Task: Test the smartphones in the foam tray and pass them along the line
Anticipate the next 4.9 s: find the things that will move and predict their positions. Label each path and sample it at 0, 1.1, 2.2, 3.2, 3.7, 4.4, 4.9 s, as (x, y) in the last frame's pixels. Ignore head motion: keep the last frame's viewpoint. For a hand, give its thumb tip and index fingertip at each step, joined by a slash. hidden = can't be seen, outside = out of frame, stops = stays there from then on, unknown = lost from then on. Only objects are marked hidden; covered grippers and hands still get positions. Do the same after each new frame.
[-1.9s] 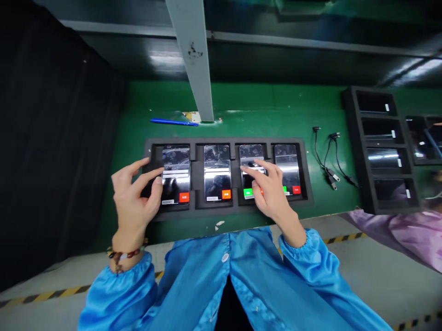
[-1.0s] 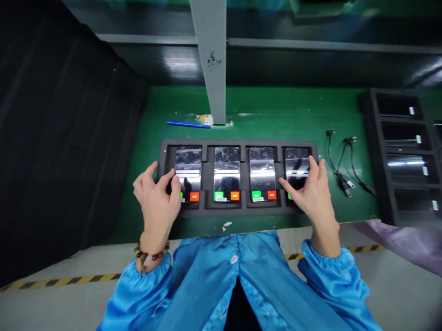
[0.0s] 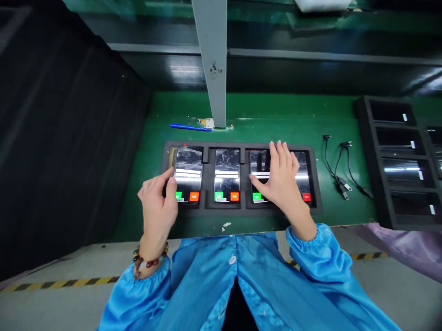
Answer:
left hand: (173, 178)/(176, 169) (228, 196)/(225, 177) (178, 187)/(163, 167) (179, 170)/(174, 156) (176, 168)/(168, 154) (173, 170)/(168, 155) (184, 182)/(170, 155)
right hand: (250, 173)/(271, 142) (284, 173)/(283, 154) (299, 190)/(289, 176) (311, 187)/(299, 177) (266, 188)/(253, 176) (253, 187)/(239, 175) (320, 178)/(317, 164)

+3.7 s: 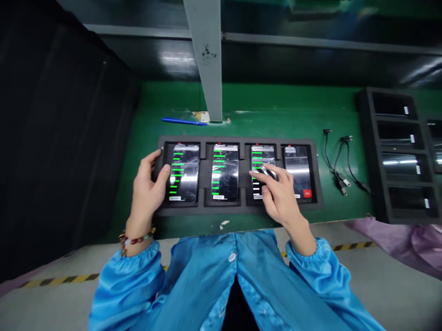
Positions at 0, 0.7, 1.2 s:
left hand: (169, 167)/(160, 151) (166, 168)/(160, 152) (178, 181)/(162, 152)
right hand: (265, 186)/(251, 173) (251, 185)/(237, 173) (320, 174)/(317, 160)

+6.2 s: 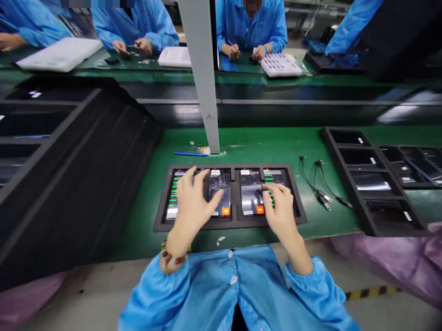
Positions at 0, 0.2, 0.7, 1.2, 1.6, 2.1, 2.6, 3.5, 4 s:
left hand: (218, 188)/(207, 170) (229, 184)/(222, 161) (223, 181)/(223, 164) (224, 182)/(227, 168) (202, 179)/(195, 164) (170, 183)/(170, 174) (172, 183)/(174, 177) (169, 183)/(168, 171) (167, 183)/(167, 172)
right hand: (266, 192)/(265, 185) (253, 191)/(255, 182) (244, 191)/(249, 183) unknown

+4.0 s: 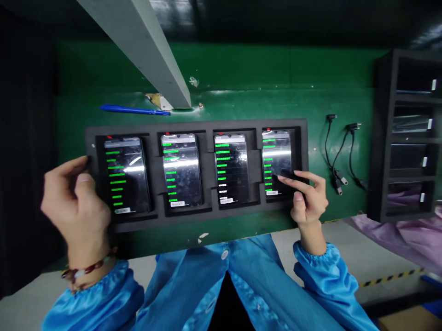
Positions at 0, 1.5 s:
right hand: (295, 193)/(281, 180) (233, 203)/(213, 194)

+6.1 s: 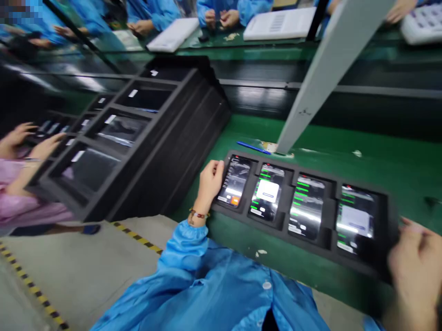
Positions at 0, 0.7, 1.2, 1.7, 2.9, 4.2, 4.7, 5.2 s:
left hand: (223, 162)/(224, 168) (233, 170)/(237, 168) (233, 173)/(236, 169) (237, 187)/(239, 189) (261, 189)/(271, 183) (226, 172)/(231, 162) (230, 184)/(229, 163) (229, 178)/(228, 162)
right hand: (421, 229)/(402, 221) (386, 249)/(370, 234) (285, 219)/(273, 199) (370, 237)/(356, 217) (386, 257)/(369, 237) (289, 223)/(274, 206) (289, 221)/(276, 204) (380, 231)/(375, 211)

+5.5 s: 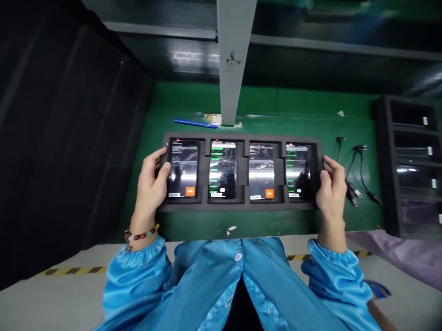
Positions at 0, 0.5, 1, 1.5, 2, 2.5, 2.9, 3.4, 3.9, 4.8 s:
right hand: (324, 171)/(325, 158) (322, 184)/(311, 174) (318, 191)/(306, 180) (321, 187)/(310, 174) (311, 185)/(303, 171) (299, 185)/(291, 171) (294, 185)/(284, 174) (314, 179)/(305, 166) (318, 185)/(305, 175) (320, 185)/(307, 175)

